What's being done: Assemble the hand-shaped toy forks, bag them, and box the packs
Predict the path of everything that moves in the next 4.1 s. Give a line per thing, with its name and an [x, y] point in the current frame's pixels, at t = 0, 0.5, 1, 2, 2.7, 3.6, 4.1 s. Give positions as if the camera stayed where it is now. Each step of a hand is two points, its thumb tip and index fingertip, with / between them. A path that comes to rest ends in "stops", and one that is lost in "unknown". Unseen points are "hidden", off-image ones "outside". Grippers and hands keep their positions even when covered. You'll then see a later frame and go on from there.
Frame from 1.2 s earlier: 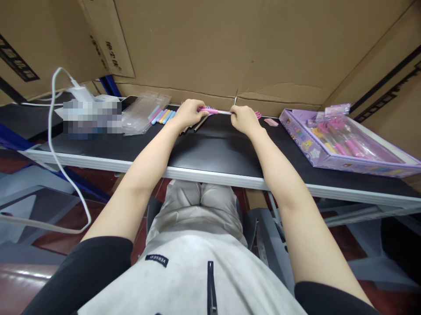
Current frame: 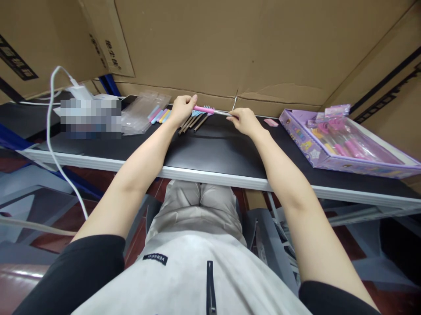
pink hand-shaped toy fork: [225, 113] [226, 113] [220, 121] [225, 124] [225, 124] [230, 125] [231, 122]
left hand: [199, 92]/[193, 106] [216, 116]/[205, 121] [220, 122]/[212, 133] [209, 127]/[205, 131] [209, 127]/[206, 132] [210, 127]/[208, 132] [210, 124]/[210, 127]
right hand: [227, 117]/[225, 119] [231, 114]/[227, 113] [220, 122]/[213, 122] [232, 127]/[227, 126] [231, 127]/[224, 114] [228, 127]/[222, 126] [224, 122]/[220, 121]

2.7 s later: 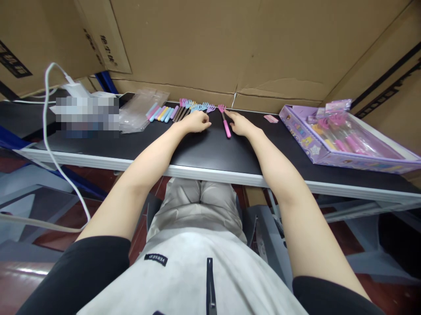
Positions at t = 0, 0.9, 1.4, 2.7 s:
pink hand-shaped toy fork: [225, 121] [229, 122] [230, 119] [224, 110]
left hand: [208, 124]/[206, 130] [209, 124]/[207, 129] [209, 121]/[209, 124] [207, 113]/[208, 112]
right hand: [230, 124]/[223, 111] [228, 124]/[221, 123] [223, 119]/[220, 118] [225, 109]/[222, 109]

